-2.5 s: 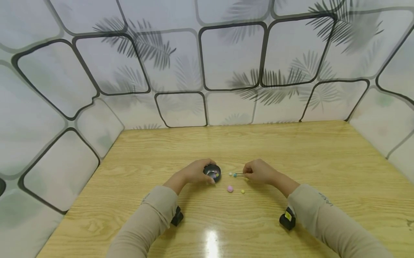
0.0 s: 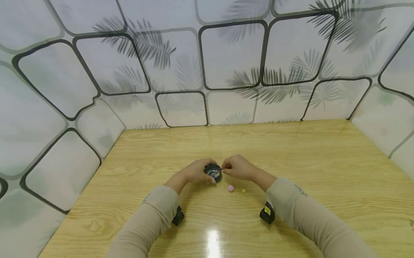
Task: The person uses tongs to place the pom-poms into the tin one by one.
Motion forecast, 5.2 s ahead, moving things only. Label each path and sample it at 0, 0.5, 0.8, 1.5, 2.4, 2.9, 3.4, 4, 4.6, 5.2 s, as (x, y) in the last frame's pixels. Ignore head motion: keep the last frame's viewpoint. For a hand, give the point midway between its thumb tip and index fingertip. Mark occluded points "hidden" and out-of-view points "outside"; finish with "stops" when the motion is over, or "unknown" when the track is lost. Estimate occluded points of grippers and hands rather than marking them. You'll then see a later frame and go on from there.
small metal tongs: (219, 171) (223, 169) (227, 168) (242, 169) (254, 177) (254, 178) (254, 179) (250, 176) (238, 171) (226, 171)
yellow pom-pom: (248, 179) (248, 179) (248, 179) (248, 179) (248, 179) (249, 178) (248, 179) (243, 175) (232, 169) (219, 170)
right hand: (222, 171) (226, 170) (231, 169) (246, 172) (258, 178) (258, 179) (258, 180) (254, 177) (242, 172) (229, 171)

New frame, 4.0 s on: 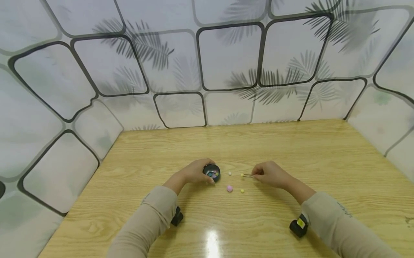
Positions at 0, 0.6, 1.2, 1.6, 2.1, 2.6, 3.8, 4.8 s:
small metal tongs: (248, 176) (237, 171) (224, 171) (219, 171) (219, 173) (229, 172) (250, 187) (249, 191)
yellow pom-pom: (242, 175) (231, 169) (218, 170) (214, 171) (216, 175) stops
right hand: (253, 176) (241, 172) (228, 171) (224, 172) (224, 174) (234, 173) (255, 188) (254, 191)

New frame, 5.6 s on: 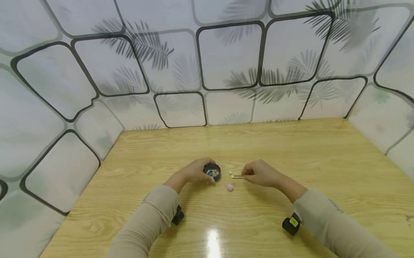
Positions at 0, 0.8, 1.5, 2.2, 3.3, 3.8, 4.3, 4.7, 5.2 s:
small metal tongs: (239, 176) (225, 169) (220, 169) (222, 169) (235, 171) (235, 172) (235, 171) (229, 169) (220, 169)
yellow pom-pom: (233, 176) (219, 168) (215, 169) (215, 171) hidden hidden hidden hidden hidden
white pom-pom: (230, 173) (230, 173) (230, 173) (230, 173) (230, 173) (230, 172) (230, 171) (224, 169) (215, 169)
right hand: (243, 178) (229, 169) (224, 170) (227, 170) (239, 172) (239, 173) (238, 172) (232, 170) (223, 170)

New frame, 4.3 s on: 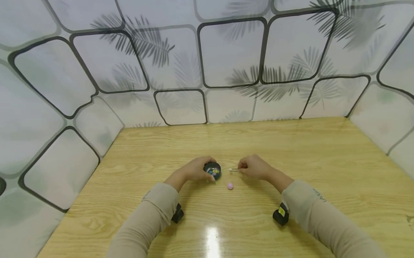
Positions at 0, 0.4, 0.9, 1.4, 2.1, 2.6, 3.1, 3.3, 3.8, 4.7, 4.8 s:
small metal tongs: (235, 170) (229, 168) (220, 168) (217, 168) (224, 168) (234, 173) (236, 180) (236, 182) (236, 185) (235, 176) (234, 174)
white pom-pom: (230, 169) (224, 167) (215, 167) stops
large pink pom-pom: (230, 186) (230, 186) (230, 186) (230, 186) (230, 186) (230, 186) (230, 186) (230, 186) (230, 187) (230, 177) (228, 174)
right hand: (239, 171) (232, 169) (223, 169) (221, 168) (229, 169) (238, 174) (240, 180) (240, 183) (240, 186) (239, 177) (238, 175)

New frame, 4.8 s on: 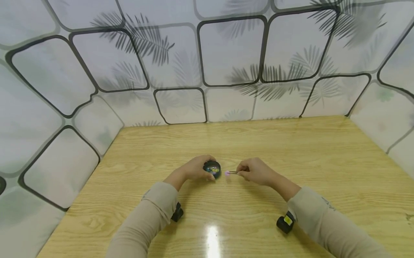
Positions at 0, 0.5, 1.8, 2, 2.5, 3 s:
small metal tongs: (234, 173) (223, 168) (218, 168) (220, 168) (238, 167) hidden
large pink pom-pom: (227, 173) (217, 168) (214, 171) stops
right hand: (237, 174) (227, 169) (220, 169) (223, 169) (241, 169) unknown

